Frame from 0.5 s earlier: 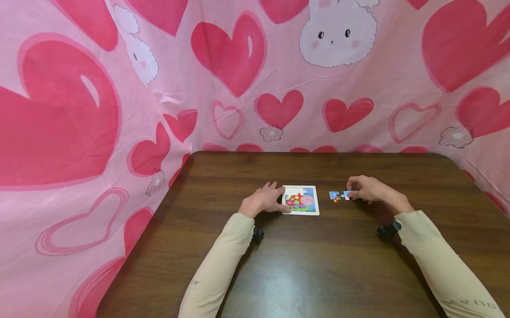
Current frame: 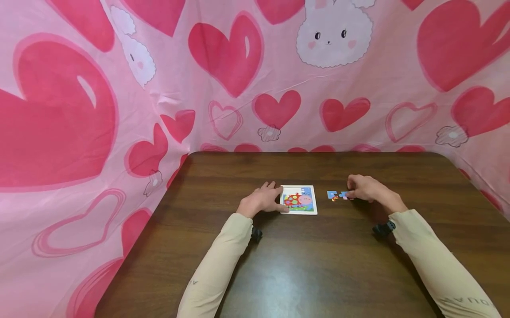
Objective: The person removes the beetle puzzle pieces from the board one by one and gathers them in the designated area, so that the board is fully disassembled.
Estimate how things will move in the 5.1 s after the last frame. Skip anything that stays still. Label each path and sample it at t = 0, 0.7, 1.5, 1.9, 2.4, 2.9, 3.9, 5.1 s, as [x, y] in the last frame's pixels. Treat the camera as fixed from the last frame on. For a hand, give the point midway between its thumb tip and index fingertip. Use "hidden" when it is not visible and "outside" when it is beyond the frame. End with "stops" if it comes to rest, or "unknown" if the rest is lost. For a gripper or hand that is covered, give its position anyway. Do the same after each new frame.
right hand: [350, 194] [340, 193] [323, 191] [315, 193] [310, 194] [308, 195] [308, 194] [311, 186]

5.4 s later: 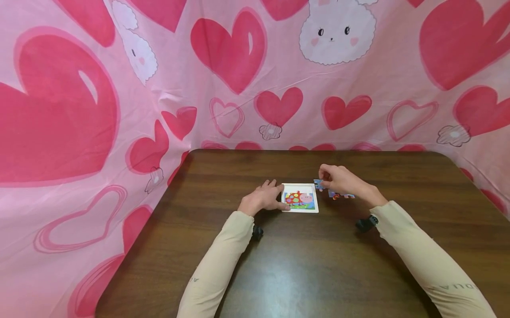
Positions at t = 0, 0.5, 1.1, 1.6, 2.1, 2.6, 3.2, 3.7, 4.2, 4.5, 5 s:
blue sky corner puzzle piece: [320, 184] [331, 185] [346, 187] [358, 190] [365, 192] stops
right hand: [323, 183] [336, 184] [349, 185] [360, 188] [367, 190] [369, 193] [368, 194] [358, 191] [340, 192] [333, 192] [322, 191]

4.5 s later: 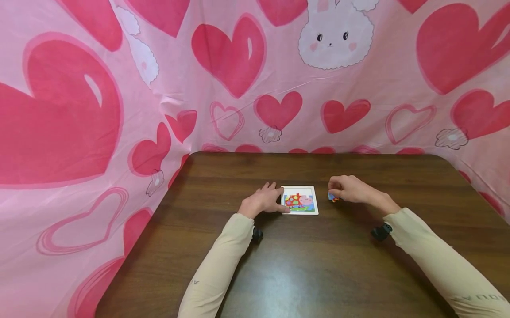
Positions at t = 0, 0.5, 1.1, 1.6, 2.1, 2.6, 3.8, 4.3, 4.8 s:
right hand: [332, 194] [321, 193] [305, 194] [297, 198] [293, 200] [292, 200] [292, 198] [291, 200] [291, 202]

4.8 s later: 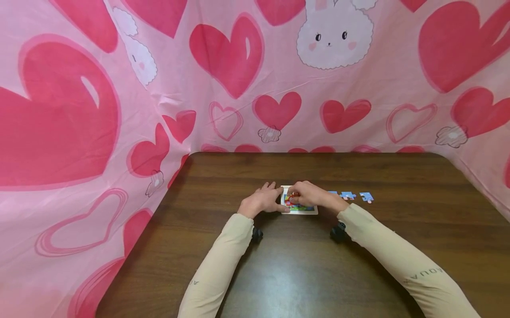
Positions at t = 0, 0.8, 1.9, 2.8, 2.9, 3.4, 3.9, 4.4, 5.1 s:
blue and red spotted edge puzzle piece: [288, 196] [296, 195] [317, 196] [332, 201] [333, 203] [336, 207] stops
right hand: [290, 202] [298, 199] [320, 198] [336, 202] [337, 204] [340, 208] [339, 208] [341, 208] [329, 200]

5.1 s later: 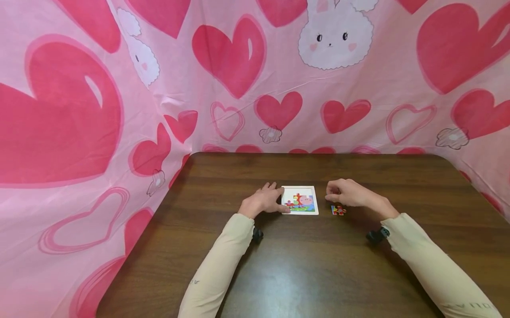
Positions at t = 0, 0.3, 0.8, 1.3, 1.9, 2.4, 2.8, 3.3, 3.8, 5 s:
red and yellow center puzzle piece: [298, 199] [298, 199] [298, 199] [298, 199] [298, 199] [298, 198] [298, 198] [298, 197] [300, 196] [315, 200]
right hand: [330, 200] [325, 198] [316, 196] [307, 197] [301, 200] [302, 201] [301, 200] [301, 199] [299, 197] [318, 199]

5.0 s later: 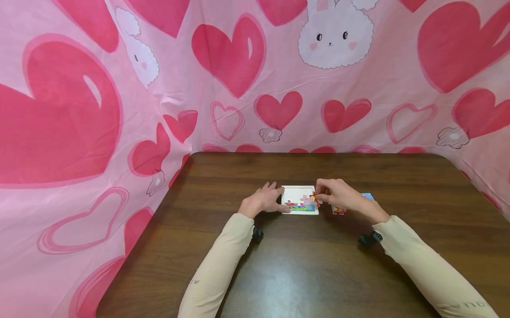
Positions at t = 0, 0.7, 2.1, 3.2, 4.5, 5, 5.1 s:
red and yellow center puzzle piece: [316, 200] [330, 198] [353, 211] stops
right hand: [318, 199] [334, 197] [358, 209] [336, 198] [312, 202] stops

